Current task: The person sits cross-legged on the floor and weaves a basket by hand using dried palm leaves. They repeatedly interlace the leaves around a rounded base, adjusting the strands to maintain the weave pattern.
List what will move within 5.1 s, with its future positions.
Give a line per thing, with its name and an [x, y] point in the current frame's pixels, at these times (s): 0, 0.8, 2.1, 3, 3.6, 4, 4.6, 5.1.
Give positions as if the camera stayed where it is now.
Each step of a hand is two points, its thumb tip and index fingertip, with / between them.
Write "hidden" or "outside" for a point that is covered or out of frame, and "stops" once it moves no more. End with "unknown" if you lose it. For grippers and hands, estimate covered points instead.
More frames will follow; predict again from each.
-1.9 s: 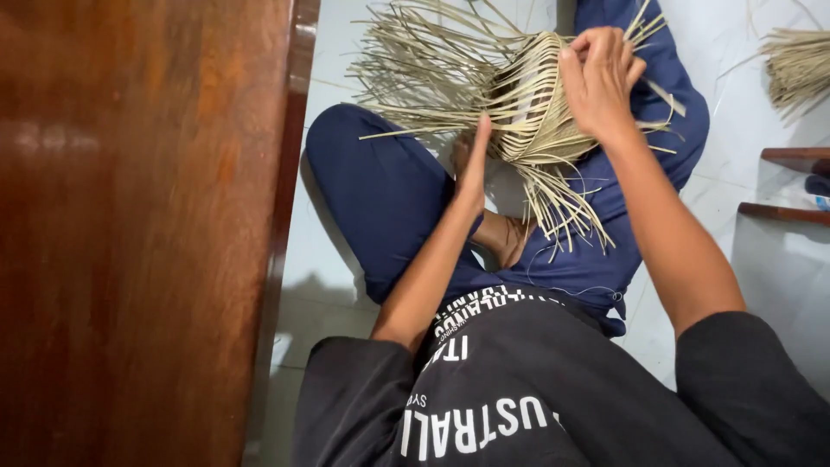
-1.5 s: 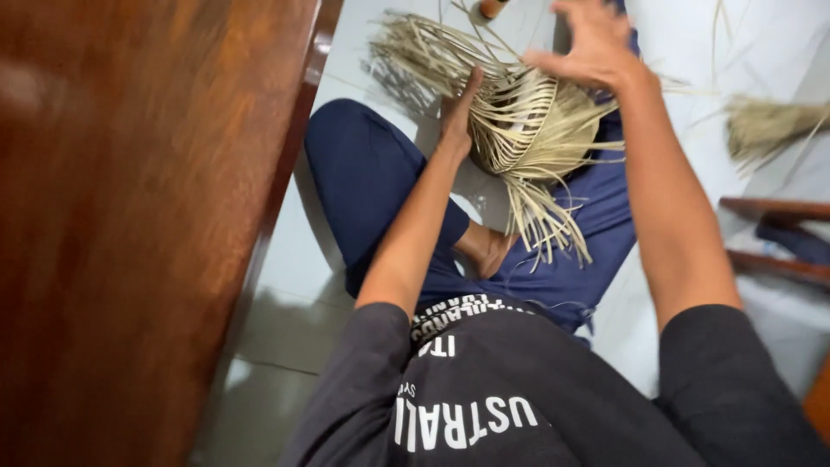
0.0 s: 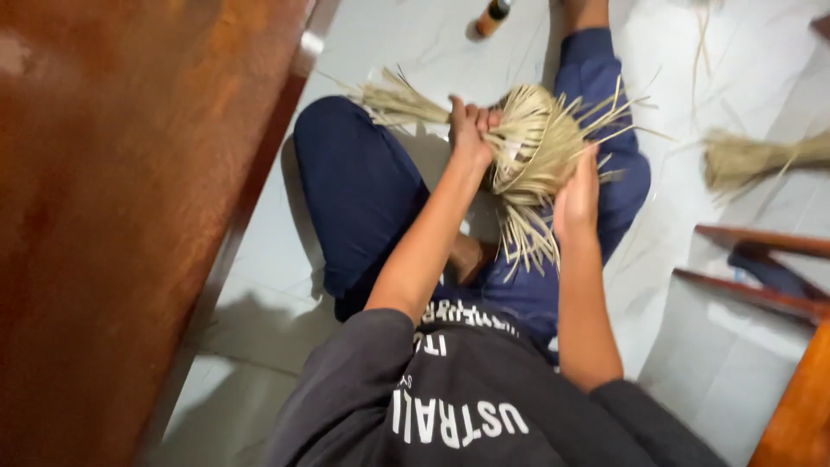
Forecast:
partly woven palm-leaf basket: [534, 140] [540, 131] [506, 151] [550, 129] [542, 128] stops
left hand: [445, 91]/[467, 118] [452, 81]/[463, 118] [408, 97]/[416, 121] [531, 152]/[511, 95] [531, 157]/[536, 106] [535, 164]/[537, 116] [528, 159]/[535, 123] [525, 146]/[534, 120]
right hand: [593, 140]/[578, 126] [592, 135]/[608, 109] [526, 101]/[521, 102] [555, 186]/[558, 183] [532, 191]/[538, 177] [530, 194]/[554, 166] [558, 180]/[565, 124] [549, 171]/[551, 141]

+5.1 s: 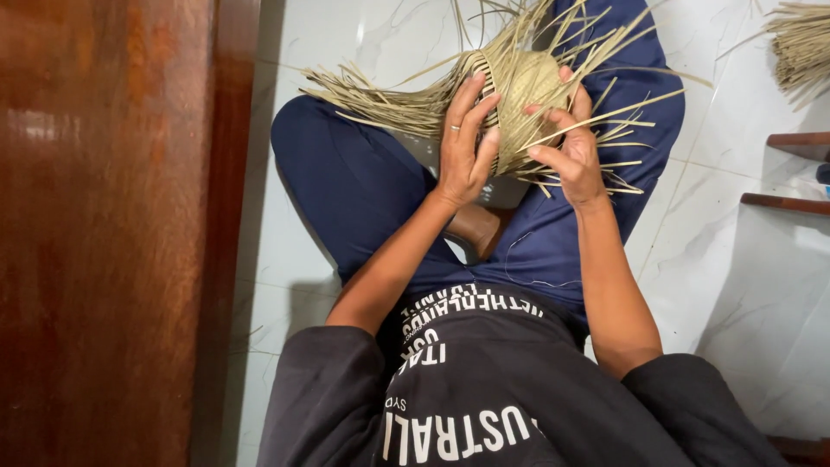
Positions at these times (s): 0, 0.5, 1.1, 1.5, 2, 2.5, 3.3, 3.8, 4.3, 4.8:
partly woven palm-leaf basket: [514, 106] [512, 108] [529, 101] [533, 99] [534, 98] [531, 98] [531, 100] [539, 91] stops
left hand: [493, 129]/[497, 97] [488, 121]/[492, 93] [520, 151]/[519, 120] [523, 158]/[522, 118] [516, 159]/[512, 125] [513, 160]/[516, 131] [508, 157]/[512, 128] [520, 156]/[523, 152] [516, 158]/[532, 156] [508, 157]/[515, 158]
right hand: [531, 149]/[528, 113] [534, 155]/[529, 123] [556, 151]/[562, 131] [561, 141]/[578, 120] [541, 159]/[540, 145] [531, 147]/[532, 148] [532, 149]/[534, 146] [539, 140]/[539, 142] [545, 127]/[554, 125] [530, 143]/[533, 147]

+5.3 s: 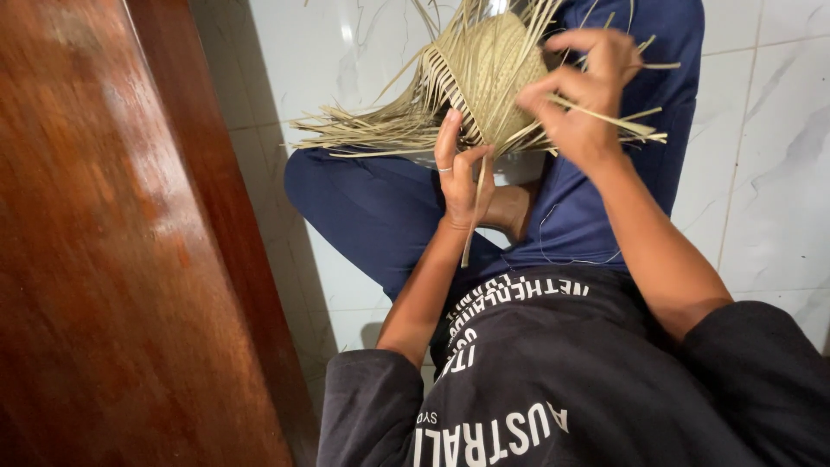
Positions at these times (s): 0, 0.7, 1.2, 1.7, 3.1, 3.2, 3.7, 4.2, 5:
partly woven palm-leaf basket: [482, 75] [484, 85] [483, 107] [476, 106] [489, 74] stops
left hand: [490, 149]/[488, 150] [485, 150]/[487, 139] [487, 155]/[483, 151] [483, 155]/[477, 155] [493, 151]/[495, 143] [494, 150]/[493, 143] [491, 144]/[485, 143] [490, 141]/[476, 133] [483, 144]/[493, 134]
right hand: [513, 90]/[529, 97] [613, 75]/[638, 50] [477, 195]/[470, 194] [504, 157]/[502, 151] [522, 112]/[525, 117] [501, 106]/[503, 111] [504, 143]/[505, 130] [512, 121]/[517, 115] [519, 135]/[518, 133]

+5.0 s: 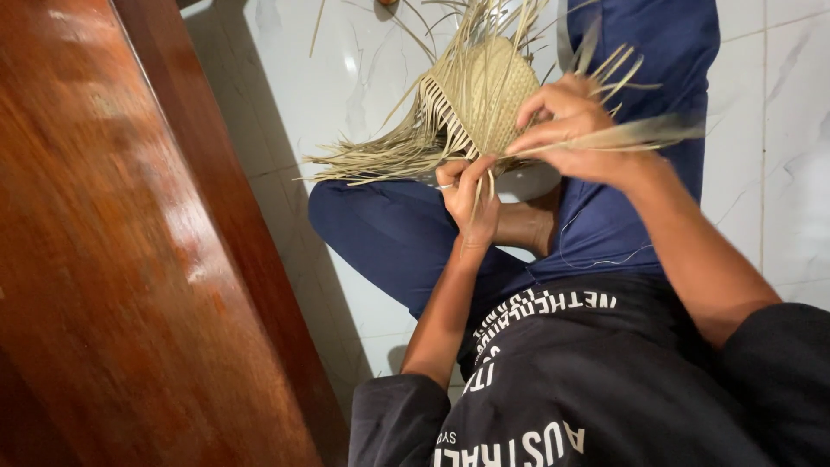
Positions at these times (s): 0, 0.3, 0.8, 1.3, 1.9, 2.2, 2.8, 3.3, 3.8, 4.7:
left hand: [483, 165]/[490, 155] [483, 167]/[482, 161] [483, 162]/[478, 164] [483, 162]/[474, 155] [483, 160]/[485, 150] [482, 163]/[484, 155] [476, 164]/[476, 162] [480, 152]/[473, 154] [480, 155]/[478, 150] [474, 152]/[471, 156]
right hand: [515, 154]/[512, 151] [469, 138]/[473, 147] [487, 157]/[497, 146] [493, 142]/[496, 125] [503, 154]/[506, 150] [484, 116]/[490, 118] [465, 154]/[464, 159] [485, 125]/[507, 126] [487, 134]/[490, 120] [467, 143]/[468, 140]

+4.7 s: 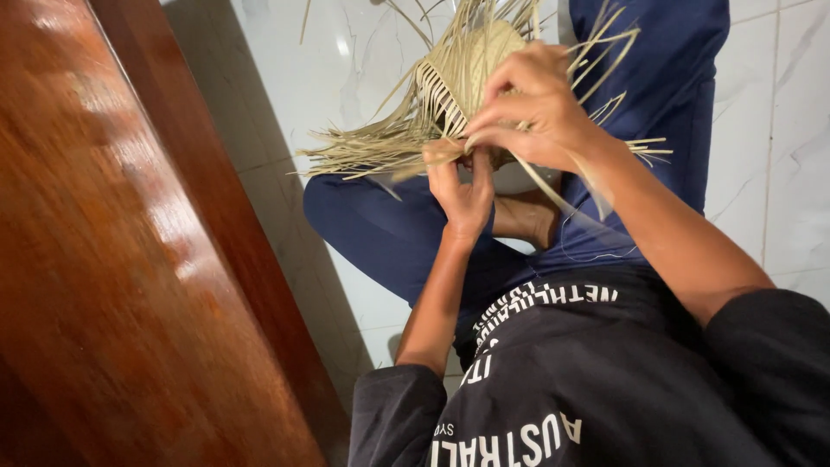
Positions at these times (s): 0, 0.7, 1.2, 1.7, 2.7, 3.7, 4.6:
left hand: [475, 146]/[472, 150] [475, 138]/[471, 141] [480, 142]/[468, 135] [478, 140]/[477, 129] [473, 135]/[466, 132] [432, 125]/[430, 131] [477, 125]/[475, 113]
right hand: [468, 137]/[469, 134] [473, 133]/[488, 124] [519, 53]/[495, 37] [488, 129]/[499, 127] [471, 124]/[487, 118] [477, 108]/[484, 107] [487, 98]/[495, 99]

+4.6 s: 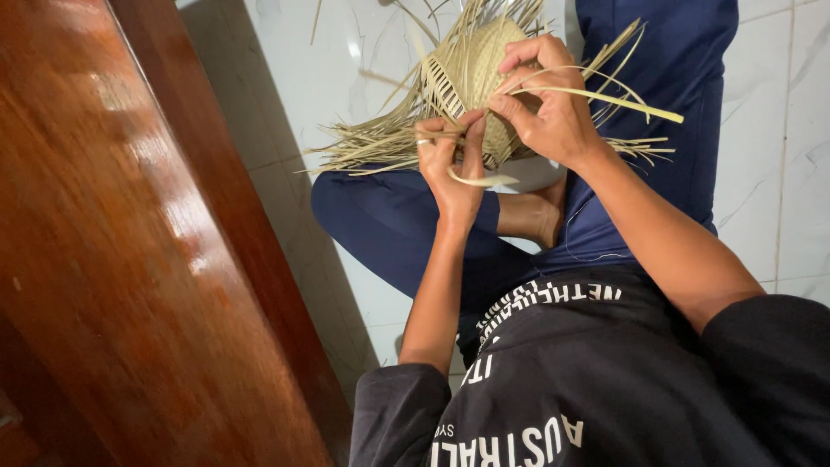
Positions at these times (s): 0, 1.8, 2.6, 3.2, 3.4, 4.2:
left hand: [478, 121]/[477, 110] [470, 117]/[459, 109] [468, 118]/[455, 117] [465, 110]/[457, 110] [467, 113]/[450, 98] [465, 112]/[468, 115]

